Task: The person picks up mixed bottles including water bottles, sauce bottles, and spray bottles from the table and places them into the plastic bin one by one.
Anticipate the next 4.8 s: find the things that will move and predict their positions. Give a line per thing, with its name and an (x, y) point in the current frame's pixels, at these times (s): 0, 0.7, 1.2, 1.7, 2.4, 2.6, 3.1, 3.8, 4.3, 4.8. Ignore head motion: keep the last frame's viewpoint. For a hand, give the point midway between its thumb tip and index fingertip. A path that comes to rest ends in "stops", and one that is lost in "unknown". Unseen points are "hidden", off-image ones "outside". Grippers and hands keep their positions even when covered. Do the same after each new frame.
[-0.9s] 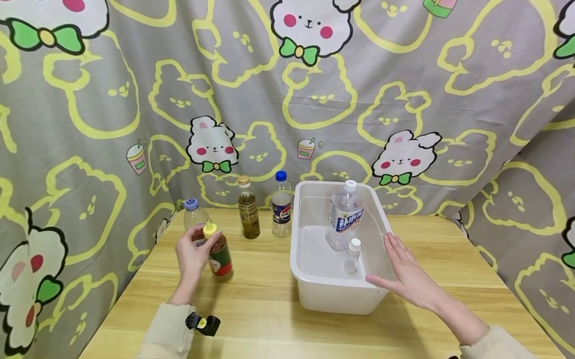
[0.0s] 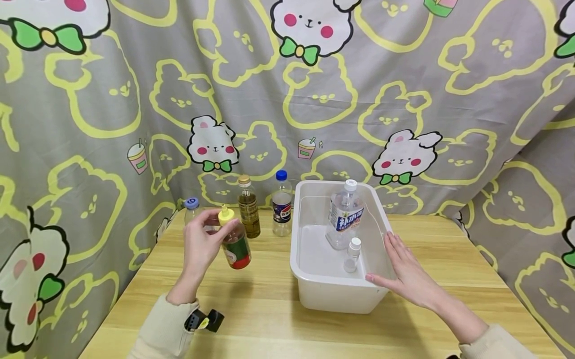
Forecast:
sauce squeeze bottle with yellow cap: (234, 241) (253, 237) (267, 228) (285, 222) (317, 226) (325, 230) (337, 240) (348, 253) (356, 258) (356, 262)
left hand: (230, 218) (249, 209) (264, 201) (284, 196) (323, 202) (331, 207) (346, 216) (358, 233) (364, 241) (366, 249)

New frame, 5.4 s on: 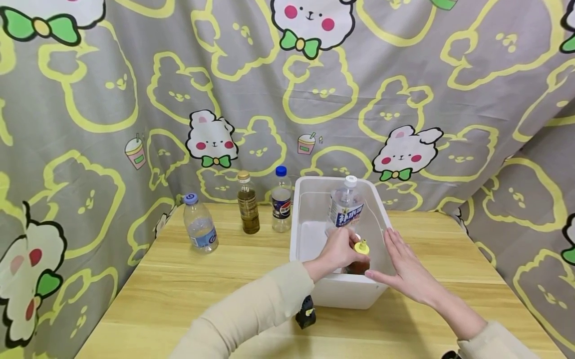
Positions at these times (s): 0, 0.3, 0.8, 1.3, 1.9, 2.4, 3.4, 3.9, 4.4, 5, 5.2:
left hand: (367, 254) (369, 256) (370, 259) (369, 261) (368, 262) (368, 260) (351, 251) (336, 239) (320, 228) (310, 225) (307, 223)

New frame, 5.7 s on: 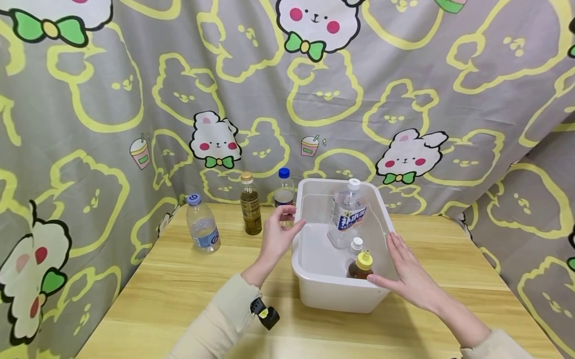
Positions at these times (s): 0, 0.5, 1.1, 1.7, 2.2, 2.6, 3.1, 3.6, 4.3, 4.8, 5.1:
Pepsi bottle with blue cap: (284, 201) (284, 201) (284, 201) (284, 201) (284, 201) (284, 203) (285, 202) (283, 202) (283, 198) (282, 191) (282, 186)
left hand: (301, 216) (287, 197) (285, 181) (283, 174) (283, 172) (284, 172) (285, 172) (284, 173) (286, 162) (284, 151) (284, 144)

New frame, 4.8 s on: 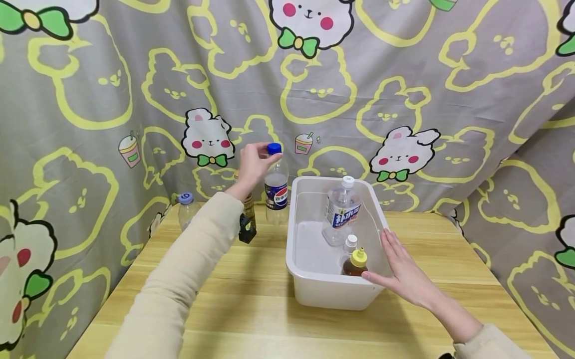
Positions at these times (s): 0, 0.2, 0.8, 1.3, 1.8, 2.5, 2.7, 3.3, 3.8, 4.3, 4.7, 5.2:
Pepsi bottle with blue cap: (276, 188) (276, 183) (278, 174) (289, 168) (305, 171) (316, 183) (314, 187) (312, 198) (310, 204) (310, 209) stops
left hand: (278, 149) (277, 141) (283, 128) (295, 121) (311, 123) (323, 141) (321, 147) (318, 164) (316, 172) (319, 180) stops

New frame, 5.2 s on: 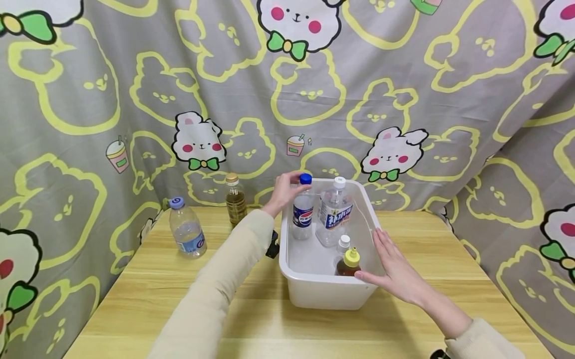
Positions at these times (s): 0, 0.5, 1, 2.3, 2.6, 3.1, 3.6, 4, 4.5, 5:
left hand: (309, 180) (307, 178) (305, 177) (264, 184) (250, 186) (234, 186) (229, 183) (231, 181) stops

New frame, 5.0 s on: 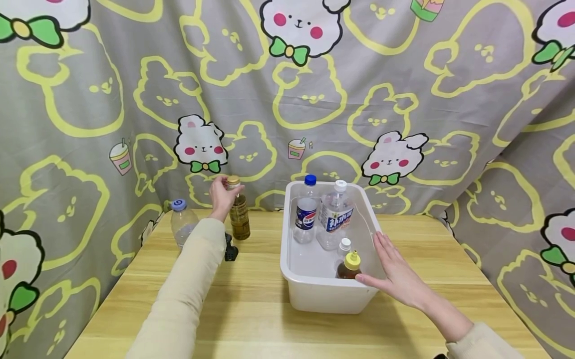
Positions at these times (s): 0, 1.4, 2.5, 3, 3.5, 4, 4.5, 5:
bottle of yellow liquid with gold cap: (239, 210) (241, 213) (250, 222) (263, 224) hidden (276, 211) (287, 194) (300, 192)
left hand: (235, 182) (235, 181) (242, 188) (248, 188) (254, 178) (267, 158) (285, 145) (303, 145)

